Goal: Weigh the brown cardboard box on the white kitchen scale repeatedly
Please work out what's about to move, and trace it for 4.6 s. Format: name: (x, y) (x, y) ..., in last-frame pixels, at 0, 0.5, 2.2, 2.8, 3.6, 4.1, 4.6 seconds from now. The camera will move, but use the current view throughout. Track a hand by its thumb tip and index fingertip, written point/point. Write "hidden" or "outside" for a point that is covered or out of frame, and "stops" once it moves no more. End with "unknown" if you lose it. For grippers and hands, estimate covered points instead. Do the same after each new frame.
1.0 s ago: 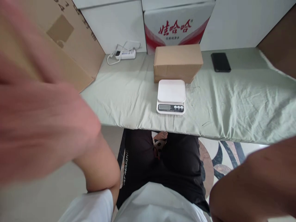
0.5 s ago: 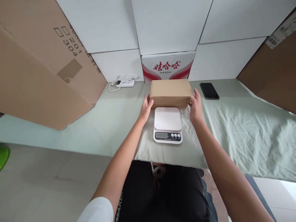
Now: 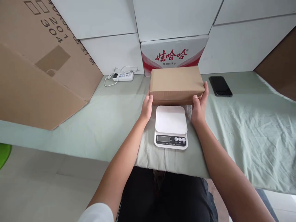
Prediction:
small brown cardboard box: (177, 85) (179, 101) (178, 82) (181, 91) (180, 102) (173, 85) (174, 87)
left hand: (151, 93)/(156, 87) (144, 125)/(152, 108) (146, 90)/(149, 84) (137, 123)/(148, 110) (136, 123)/(147, 106) (143, 92)/(152, 89) (143, 92)/(152, 90)
right hand: (193, 97)/(205, 79) (201, 129)/(217, 105) (194, 96)/(202, 78) (195, 127)/(219, 95) (208, 127)/(218, 100) (190, 97)/(197, 80) (190, 97)/(198, 81)

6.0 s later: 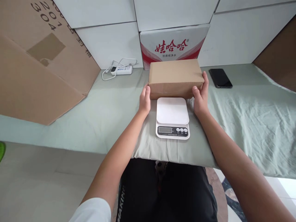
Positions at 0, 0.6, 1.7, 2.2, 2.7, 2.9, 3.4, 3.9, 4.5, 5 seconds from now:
small brown cardboard box: (175, 79) (176, 80) (184, 91) (184, 96) (181, 92) (178, 66) (174, 80) (173, 80) (173, 80) (183, 88)
left hand: (147, 84)/(152, 82) (148, 84)/(153, 83) (146, 114)/(153, 98) (148, 117)/(152, 100) (141, 110)/(147, 96) (138, 88)/(145, 82) (148, 85)/(151, 84) (148, 85)/(151, 83) (148, 86)/(153, 83) (146, 105)/(146, 91)
right hand: (193, 89)/(201, 71) (191, 90)/(201, 73) (205, 116)/(226, 89) (206, 115)/(221, 92) (213, 107)/(218, 84) (208, 85)/(211, 62) (192, 87)/(198, 73) (192, 85)/(198, 73) (192, 88)/(199, 75) (204, 106)/(223, 84)

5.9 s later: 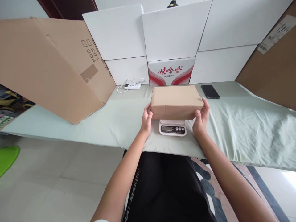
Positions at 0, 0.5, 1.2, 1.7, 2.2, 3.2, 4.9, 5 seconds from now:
small brown cardboard box: (176, 102) (176, 102) (177, 103) (176, 101) (173, 85) (174, 93) stops
left hand: (151, 110)/(152, 103) (151, 110)/(152, 102) (152, 111)/(152, 104) (151, 108)/(154, 104) (154, 92)/(157, 91) (146, 93)/(149, 91) (153, 94)/(154, 92) (153, 95)/(155, 92)
right hand: (196, 111)/(201, 99) (197, 110)/(200, 97) (198, 110)/(200, 98) (198, 110)/(202, 97) (183, 97)/(192, 82) (191, 96)/(200, 86) (189, 96)/(193, 88) unknown

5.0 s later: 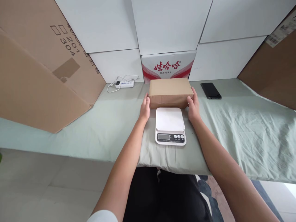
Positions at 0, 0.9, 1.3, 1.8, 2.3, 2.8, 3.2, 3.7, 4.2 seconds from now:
small brown cardboard box: (170, 93) (175, 108) stops
left hand: (148, 96)/(150, 92) (148, 124)/(150, 109) (150, 125)/(151, 110) (142, 118)/(149, 108) (142, 119)/(149, 109) (136, 117)/(143, 106) (139, 118)/(146, 107) (140, 118)/(149, 108) (143, 119)/(152, 111)

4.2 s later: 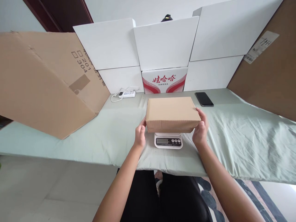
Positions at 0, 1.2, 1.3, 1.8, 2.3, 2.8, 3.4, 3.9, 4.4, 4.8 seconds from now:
small brown cardboard box: (172, 115) (167, 101) (167, 101) (167, 102) (168, 101) (168, 101) (168, 101) (168, 101) (168, 101) (167, 99)
left hand: (143, 124)/(151, 117) (148, 103)/(153, 102) (148, 103)/(153, 102) (148, 104)/(153, 103) (141, 104)/(145, 102) (142, 104)/(146, 103) (144, 104)/(150, 103) (143, 104)/(147, 103) (145, 105)/(150, 103) (147, 106)/(149, 103)
right hand: (200, 121)/(195, 109) (178, 107)/(184, 97) (178, 107)/(184, 97) (177, 107)/(184, 96) (179, 107)/(187, 96) (181, 107)/(188, 97) (181, 107)/(186, 98) (180, 107)/(185, 97) (180, 107)/(181, 98) (180, 107)/(186, 95)

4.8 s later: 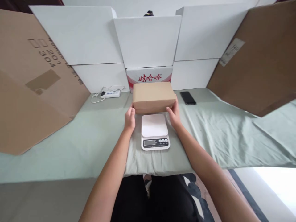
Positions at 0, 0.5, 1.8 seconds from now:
small brown cardboard box: (154, 98) (155, 114) (153, 93)
left hand: (133, 107)/(136, 103) (129, 130)/(134, 120) (130, 103)/(135, 101)
right hand: (166, 107)/(172, 94) (172, 124)/(177, 109) (170, 102)/(175, 90)

